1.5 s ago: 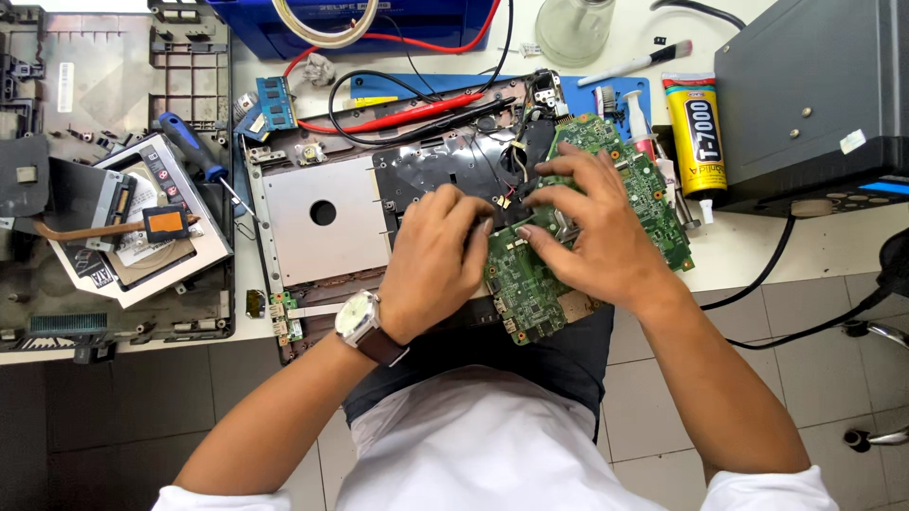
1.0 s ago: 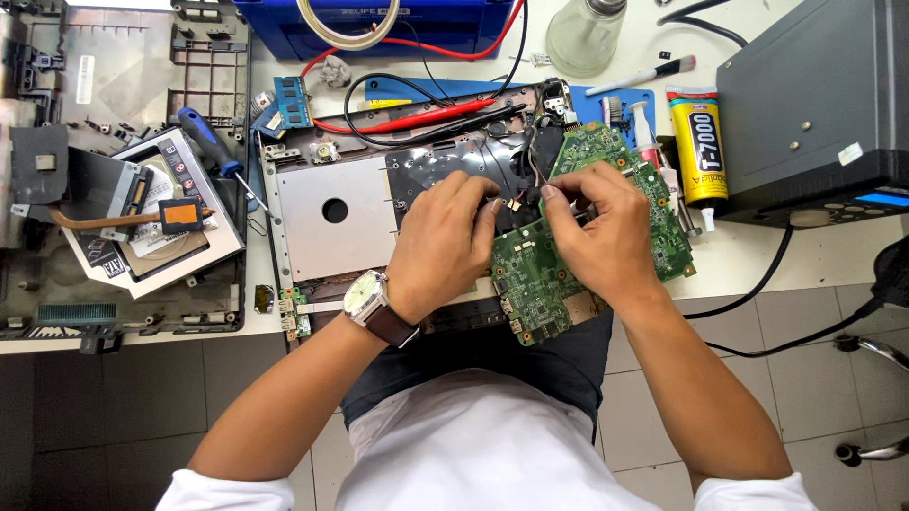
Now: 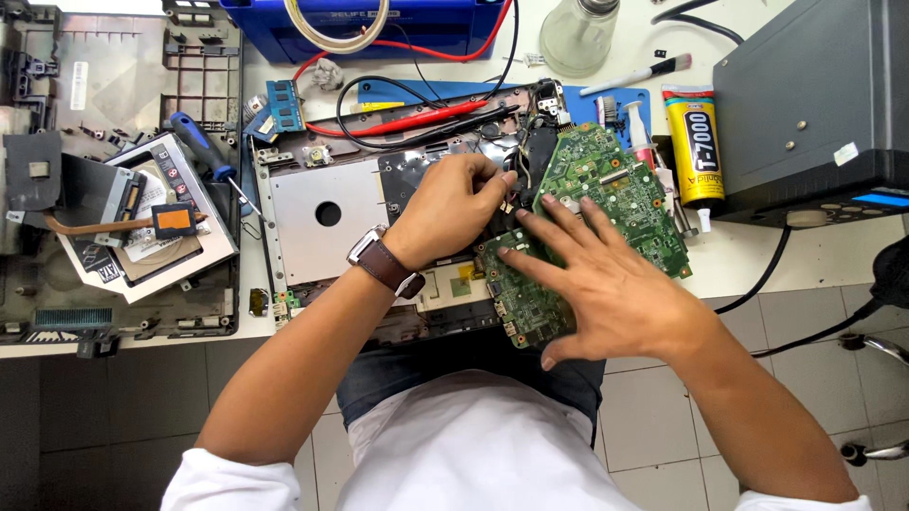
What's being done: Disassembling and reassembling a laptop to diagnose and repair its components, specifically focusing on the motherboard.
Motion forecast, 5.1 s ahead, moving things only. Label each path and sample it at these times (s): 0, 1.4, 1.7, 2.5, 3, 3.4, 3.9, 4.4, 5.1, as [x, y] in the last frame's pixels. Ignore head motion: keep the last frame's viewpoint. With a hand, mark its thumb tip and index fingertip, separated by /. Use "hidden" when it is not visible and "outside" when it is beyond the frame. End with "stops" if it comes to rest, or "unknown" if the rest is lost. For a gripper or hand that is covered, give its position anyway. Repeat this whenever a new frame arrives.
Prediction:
green laptop motherboard: [585, 236] [583, 216] stops
left hand: [512, 174]/[475, 201] [510, 186]/[496, 205] [520, 187]/[502, 209] [500, 213]/[510, 204] [507, 211]/[508, 208] [510, 207]/[501, 206] [518, 213]/[495, 209] [516, 210]/[497, 214] [572, 279]/[572, 214]
right hand: [543, 370]/[501, 251] [527, 323]/[519, 189] [530, 318]/[520, 200] [517, 301]/[518, 202] [515, 301]/[518, 200] [516, 299]/[522, 188] [514, 297]/[527, 176] [515, 295]/[528, 176] [583, 228]/[584, 172]

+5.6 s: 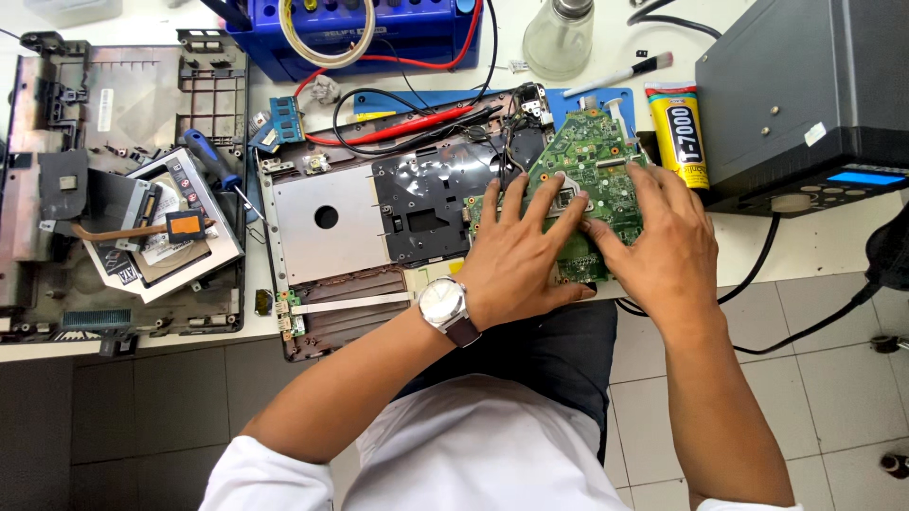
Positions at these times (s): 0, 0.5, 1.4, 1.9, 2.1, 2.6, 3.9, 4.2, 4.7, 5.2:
green laptop motherboard: [571, 207] [570, 206] [594, 122] [483, 239] [481, 257] [466, 252] [496, 252] stops
thin black laptop wires: [500, 146] [500, 146] [500, 146] [500, 146] [500, 146] [500, 146] [507, 149] [523, 120] [505, 146] [503, 150]
left hand: [582, 295]/[582, 196] [573, 293]/[595, 188] [585, 302]/[539, 137] [344, 159]/[383, 123] [412, 200]/[409, 169] [439, 236]/[416, 194] [478, 177]/[464, 178] stops
right hand: [591, 220]/[630, 163] [588, 216]/[640, 155] [652, 166]/[656, 128] [481, 283]/[457, 264] [443, 292]/[404, 292] [465, 277]/[459, 235] [519, 161]/[515, 155] [547, 122]/[544, 113] [518, 160]/[515, 152] [508, 171]/[510, 169]

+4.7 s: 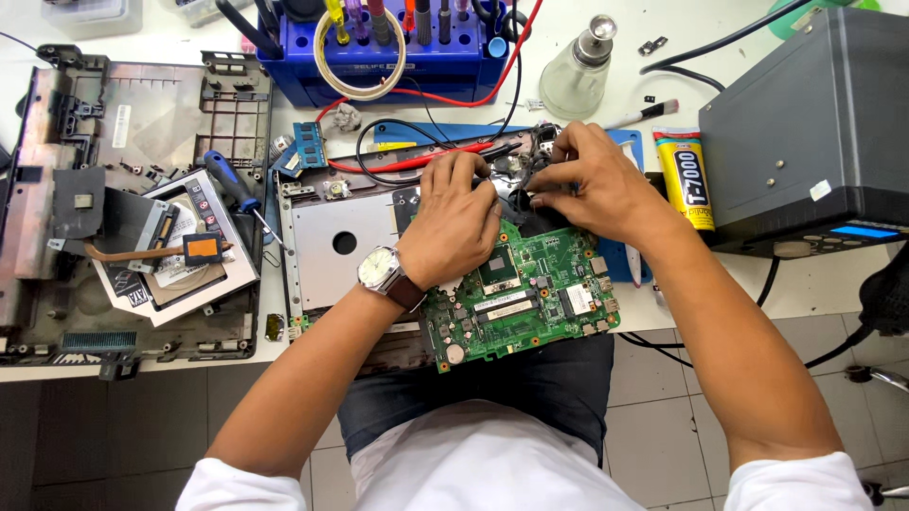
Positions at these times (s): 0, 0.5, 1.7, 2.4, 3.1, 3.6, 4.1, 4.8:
green laptop motherboard: [508, 284] [508, 282] [507, 277] [507, 276] [501, 273] [497, 269] [504, 260] [497, 260]
thin black laptop wires: [525, 182] [523, 185] [558, 142] [525, 166] stops
left hand: [498, 210]/[481, 212] [500, 210]/[485, 212] [494, 200]/[476, 207] [504, 211]/[491, 187] [508, 199]/[492, 194] [405, 176]/[405, 144] [418, 198]/[404, 198] [398, 171]/[400, 176]
right hand: [538, 196]/[535, 188] [526, 205]/[528, 204] [597, 141]/[591, 144] [578, 214]/[583, 183] [552, 349]/[523, 245] [553, 330]/[531, 252] [559, 330]/[550, 256] [550, 333]/[542, 264]

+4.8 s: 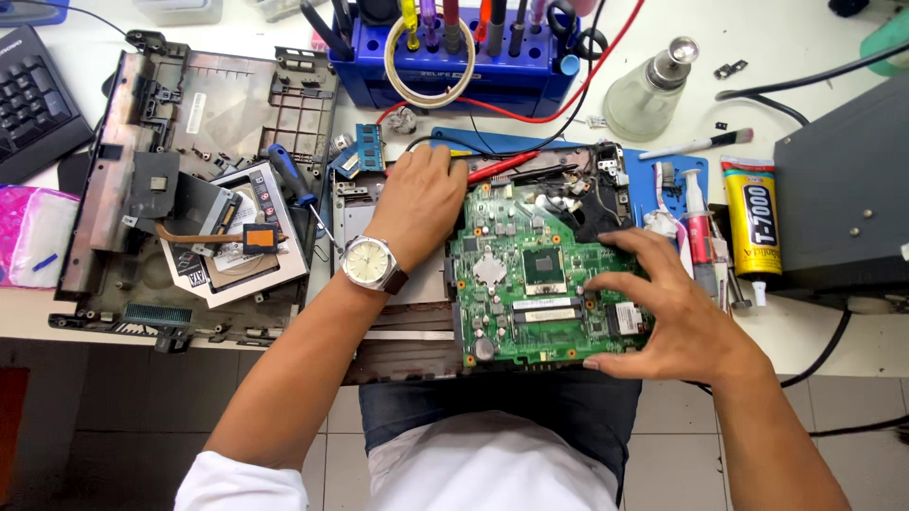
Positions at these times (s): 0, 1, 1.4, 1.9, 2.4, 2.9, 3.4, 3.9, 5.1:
red and black multimeter probes: [494, 170] [490, 140] [490, 148] [493, 140] stops
thin black laptop wires: [579, 185] [579, 185] [579, 185] [585, 179] [592, 172] [582, 186] [536, 206] [530, 200] [537, 197]
left hand: [448, 181]/[450, 185] [451, 131]/[455, 130] [459, 165]/[465, 155] [527, 254]/[515, 210] [526, 221]/[517, 175] [545, 173]/[559, 141] [481, 230]/[497, 184] [494, 201]/[456, 164] [492, 176]/[473, 129]
right hand: [588, 363]/[588, 292] [581, 351]/[578, 277] [577, 354]/[576, 277] [531, 175]/[529, 138] [604, 156]/[595, 161] [609, 199]/[613, 197] [538, 234]/[541, 225] [536, 227]/[530, 221] [687, 197]/[684, 196]

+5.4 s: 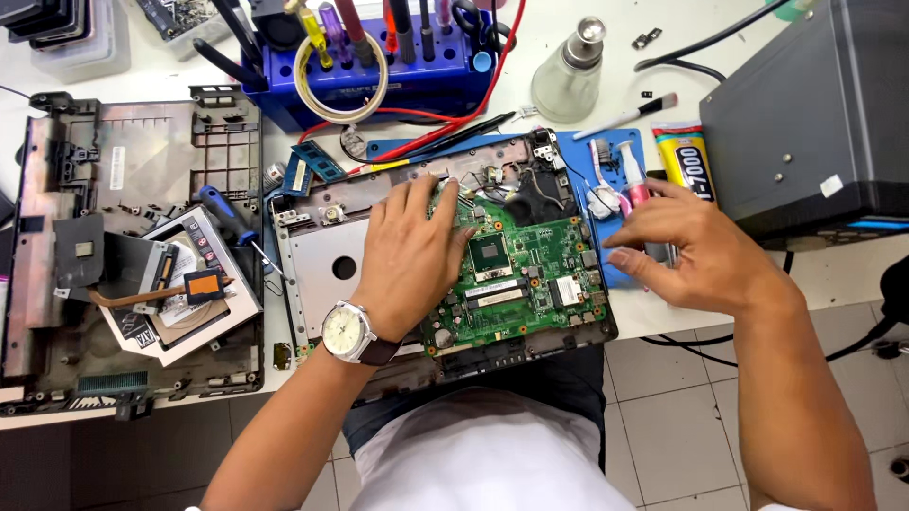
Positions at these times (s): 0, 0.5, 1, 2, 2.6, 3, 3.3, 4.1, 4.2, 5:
thin black laptop wires: [483, 194] [483, 194] [496, 192] [523, 187] [485, 203] stops
left hand: [470, 230]/[453, 185] [471, 243]/[463, 203] [518, 205]/[512, 210] [515, 223]/[504, 227] [451, 217]/[456, 194] [444, 230]/[431, 204] [452, 241]/[431, 208] [423, 225]/[424, 190] [423, 225]/[422, 190] [402, 238]/[405, 204]
right hand: [610, 260]/[604, 255] [556, 323]/[562, 225] [546, 334]/[534, 241] [548, 194]/[545, 192] [547, 274]/[552, 213] [552, 364]/[512, 252] [539, 348]/[511, 245] [564, 334]/[532, 244] [565, 339]/[532, 247] [572, 342]/[537, 256]

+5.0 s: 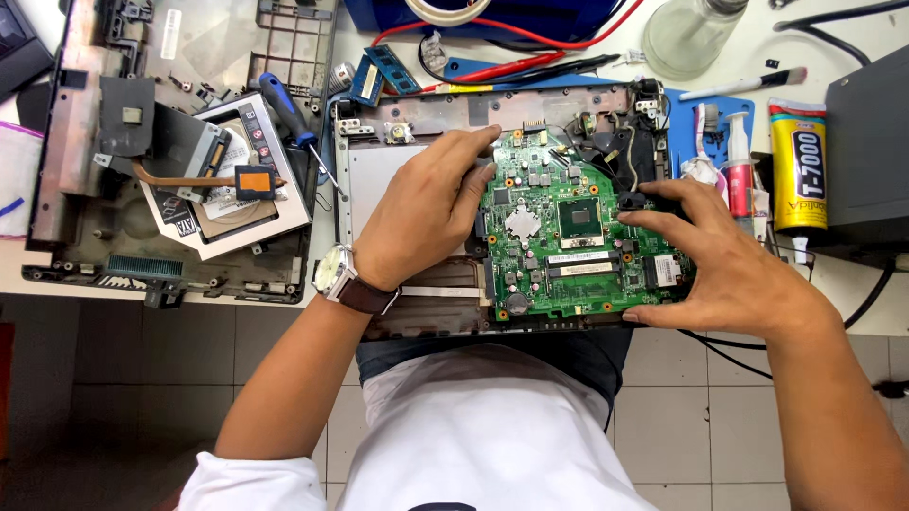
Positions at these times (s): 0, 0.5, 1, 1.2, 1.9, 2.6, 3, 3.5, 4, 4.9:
green laptop motherboard: [577, 231] [572, 238] [578, 249] [579, 250] [574, 244] stops
white flat ribbon cable: [433, 291] [433, 291] [433, 291] [433, 291] [469, 301] [460, 297] [447, 286] [456, 265] [457, 265] [455, 250]
left hand: [489, 171]/[499, 132] [510, 193]/[515, 153] [515, 221]/[516, 179] [498, 230]/[499, 187] [475, 308]/[468, 281] [461, 308]/[451, 287] [452, 289]/[454, 267] [429, 269]/[464, 222] [482, 264]/[470, 216] [450, 252]/[459, 221]
right hand: [634, 321]/[620, 223] [622, 328]/[617, 233] [625, 336]/[621, 242] [626, 337]/[614, 250] [627, 333]/[614, 248] [631, 326]/[618, 244] [626, 326]/[613, 244] [624, 325]/[610, 253] [622, 327]/[610, 257] [619, 328]/[614, 260]

